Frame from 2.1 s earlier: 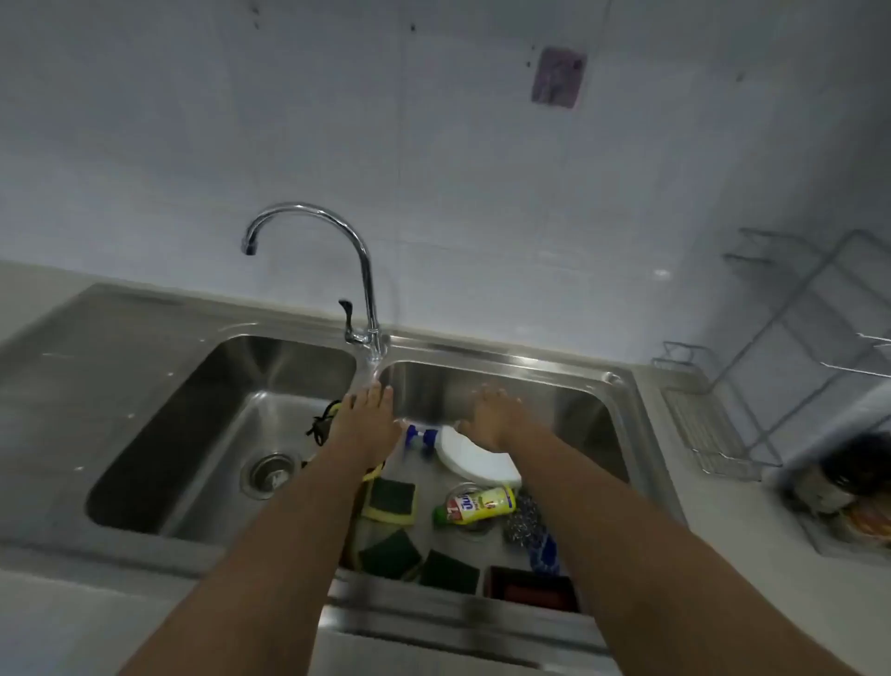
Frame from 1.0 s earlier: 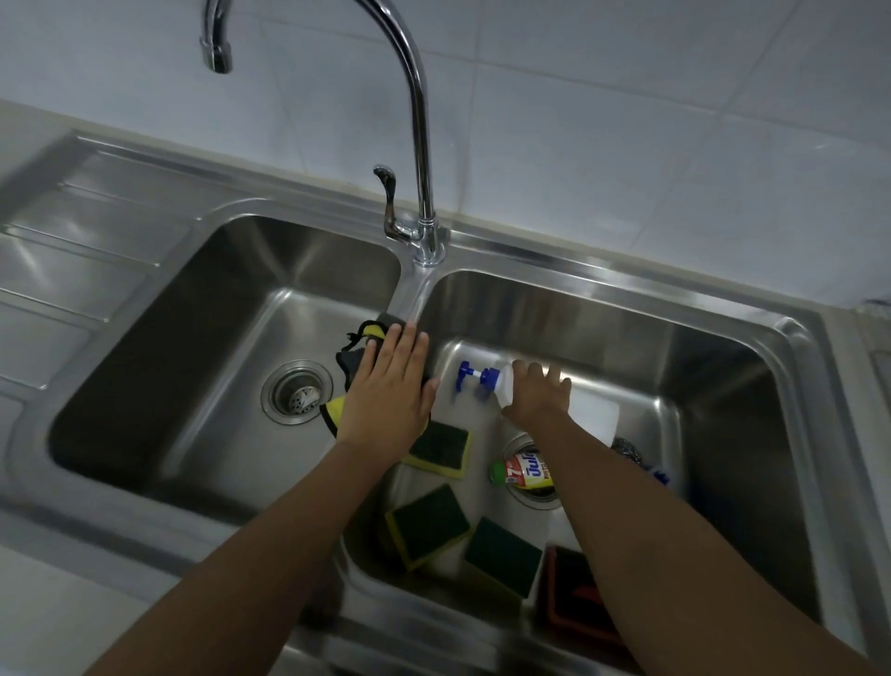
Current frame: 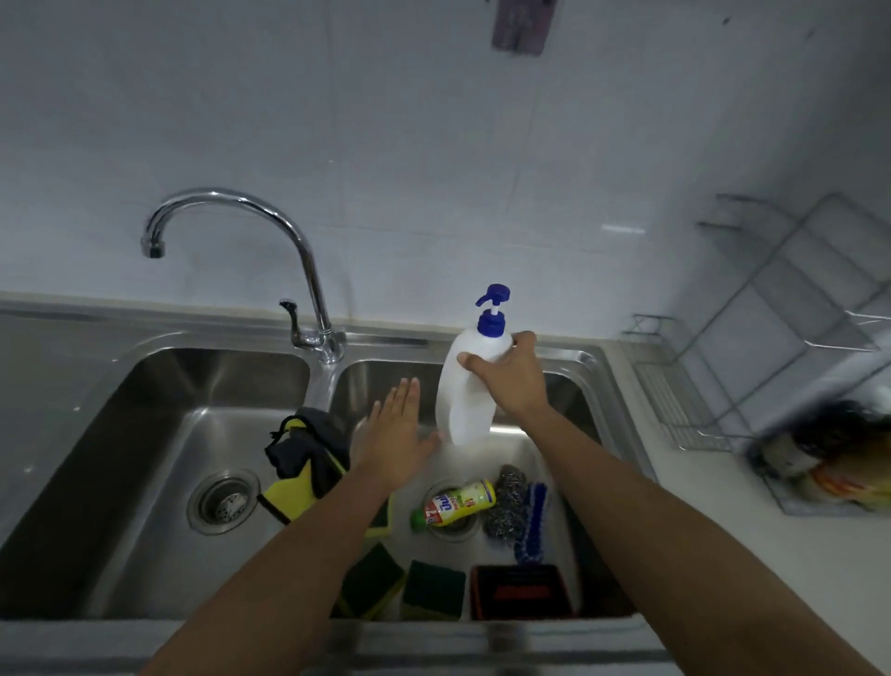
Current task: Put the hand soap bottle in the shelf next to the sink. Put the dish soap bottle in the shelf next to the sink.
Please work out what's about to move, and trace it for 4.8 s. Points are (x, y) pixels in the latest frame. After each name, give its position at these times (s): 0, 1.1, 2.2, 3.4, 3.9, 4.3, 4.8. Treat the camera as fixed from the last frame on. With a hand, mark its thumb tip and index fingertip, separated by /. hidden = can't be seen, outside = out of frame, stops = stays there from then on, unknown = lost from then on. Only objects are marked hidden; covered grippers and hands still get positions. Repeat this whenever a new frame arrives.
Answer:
white pump bottle with blue pump: (471, 379) (788, 163) (738, 191) (740, 176) stops
left hand: (443, 426)/(412, 374) (809, 208)/(797, 162) (765, 200)/(753, 160) (664, 245)/(651, 202) (469, 451)/(453, 404) (437, 623)/(415, 568) (428, 662)/(421, 613)
right hand: (460, 355)/(502, 338) (830, 149)/outside (798, 136)/(854, 104) (745, 234)/(771, 191) (519, 427)/(527, 383) (441, 547)/(443, 492) (438, 533)/(436, 493)

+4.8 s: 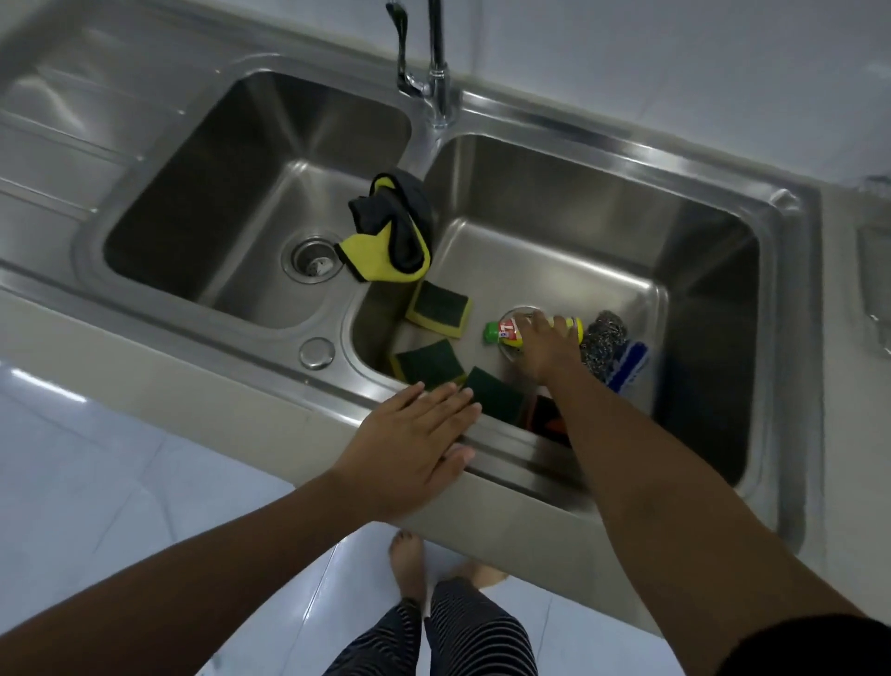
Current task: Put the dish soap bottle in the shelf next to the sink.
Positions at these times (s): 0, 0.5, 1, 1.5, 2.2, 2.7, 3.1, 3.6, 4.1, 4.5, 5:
yellow dish soap bottle with green cap: (535, 332) (537, 325) (592, 278) (864, 114) outside outside outside outside outside outside outside
left hand: (465, 442)/(471, 403) (465, 440)/(468, 406) (527, 350)/(518, 293) outside outside outside outside outside outside outside (669, 288)/(689, 236)
right hand: (510, 350)/(519, 313) (514, 336)/(523, 313) (605, 234)/(626, 243) outside unknown

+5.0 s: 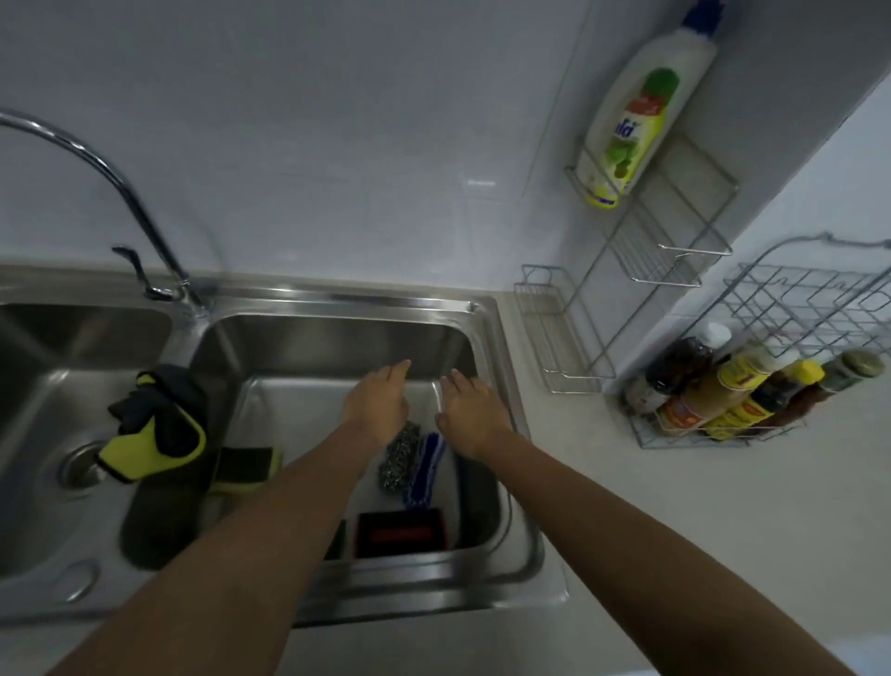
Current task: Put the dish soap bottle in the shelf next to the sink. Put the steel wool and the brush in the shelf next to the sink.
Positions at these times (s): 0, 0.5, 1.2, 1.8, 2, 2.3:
steel wool scourer: (400, 457) (400, 457) (381, 445) (390, 444) (411, 428) (449, 370)
blue brush with white bristles: (425, 470) (425, 470) (419, 454) (428, 436) (442, 424) (483, 375)
left hand: (402, 397)/(404, 356) (381, 486)/(397, 447) (370, 473)/(368, 455) (379, 466)/(379, 445) (400, 449)/(398, 429) (440, 406)/(443, 384)
right hand: (439, 412)/(445, 372) (413, 488)/(423, 448) (387, 492)/(407, 452) (414, 463)/(423, 442) (438, 444)/(437, 435) (469, 405)/(483, 370)

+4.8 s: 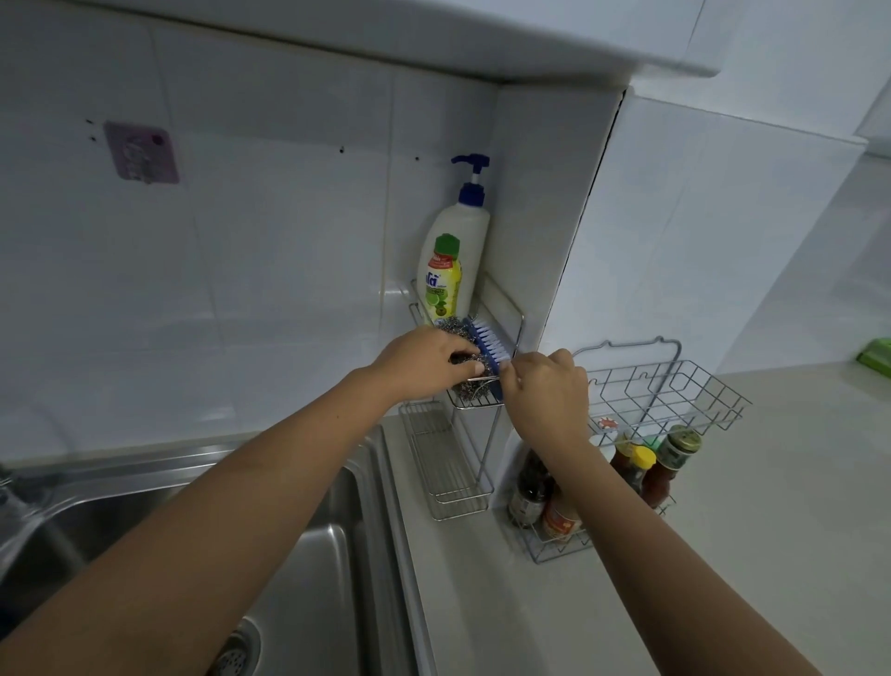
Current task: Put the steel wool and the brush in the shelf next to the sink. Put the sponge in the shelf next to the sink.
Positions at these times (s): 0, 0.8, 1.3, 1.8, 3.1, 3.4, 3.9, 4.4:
green and yellow sponge: hidden hidden hidden outside (100, 669) (142, 641) (277, 491) (396, 402)
green and yellow sponge: hidden hidden hidden outside outside outside (234, 507) (339, 423)
left hand: (481, 360)/(477, 344) (454, 388)/(461, 350) (326, 481)/(331, 437) outside outside outside (242, 536)/(236, 507) (347, 451)/(338, 429)
right hand: (514, 363)/(516, 388) (492, 398)/(508, 368) (402, 489)/(416, 439) outside/(195, 621) outside/(138, 649) (156, 664)/(181, 622) (293, 508)/(312, 483) (406, 421)/(416, 410)

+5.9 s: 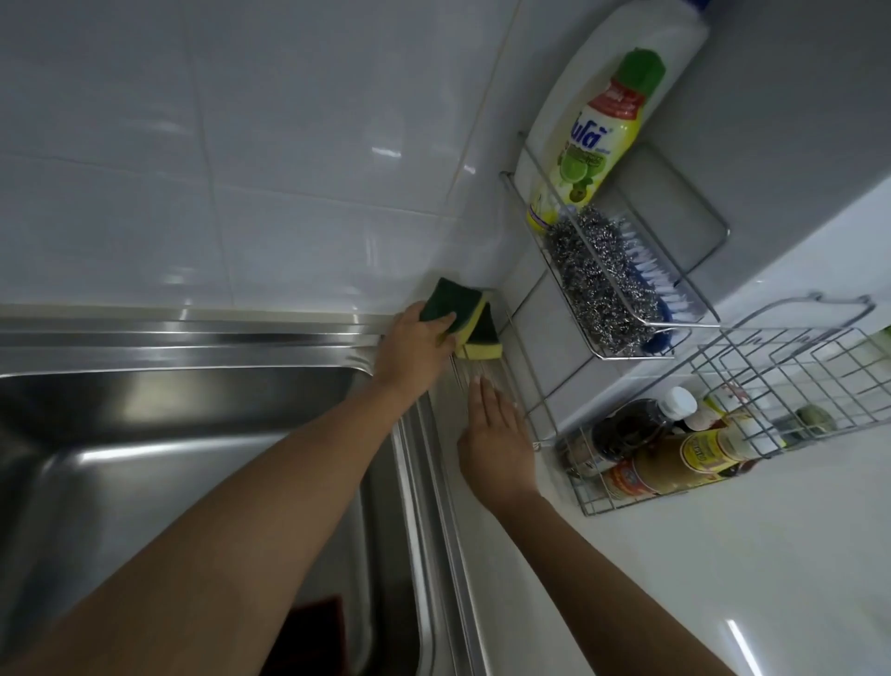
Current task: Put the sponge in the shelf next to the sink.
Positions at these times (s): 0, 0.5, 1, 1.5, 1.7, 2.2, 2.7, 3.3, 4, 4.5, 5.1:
green and yellow sponge: (454, 309) (471, 309) (487, 306) (481, 313) (480, 312) (473, 322) stops
green and yellow sponge: outside outside outside outside outside outside outside outside (182, 592) (385, 368) (478, 297)
left hand: (457, 332)/(451, 311) (471, 334)/(468, 309) (495, 327)/(478, 314) (483, 330)/(468, 315) (475, 331)/(468, 316) (409, 372)/(407, 348) outside/(218, 639) outside outside (361, 441)/(347, 403) (461, 359)/(450, 332)
right hand: (472, 429)/(479, 381) (464, 430)/(478, 392) (462, 429)/(475, 393) (461, 429)/(475, 390) (460, 427)/(475, 391) (455, 433)/(476, 380) (323, 567)/(319, 495) outside/(125, 658) (183, 621)/(207, 552) (379, 387)/(405, 348) (464, 310)/(485, 304)

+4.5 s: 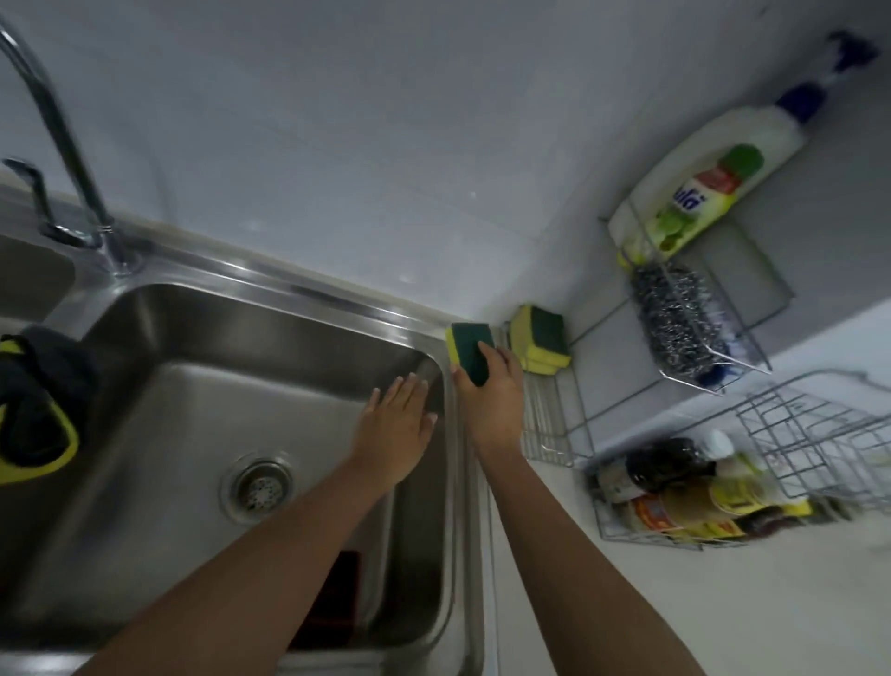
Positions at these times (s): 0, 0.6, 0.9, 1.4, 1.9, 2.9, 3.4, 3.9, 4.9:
green and yellow sponge: (471, 351) (552, 317) (550, 321) (548, 323) (556, 324) stops
red and black handled scrub pad: (330, 602) (330, 602) (330, 602) (330, 602) (330, 602) (296, 572) (327, 540) (426, 442) (551, 416)
left hand: (431, 408)/(422, 377) (524, 367)/(515, 344) (535, 366)/(527, 339) (537, 369)/(527, 340) (503, 382)/(499, 340) outside/(290, 674) outside (417, 530)/(401, 453) (563, 445)/(556, 399)
right hand: (458, 367)/(485, 342) (535, 327)/(555, 326) (563, 328)/(554, 329) (560, 339)/(558, 326) (559, 364)/(560, 340) (279, 609)/(282, 574) (331, 567)/(319, 548) (443, 436)/(443, 411) (583, 414)/(575, 399)

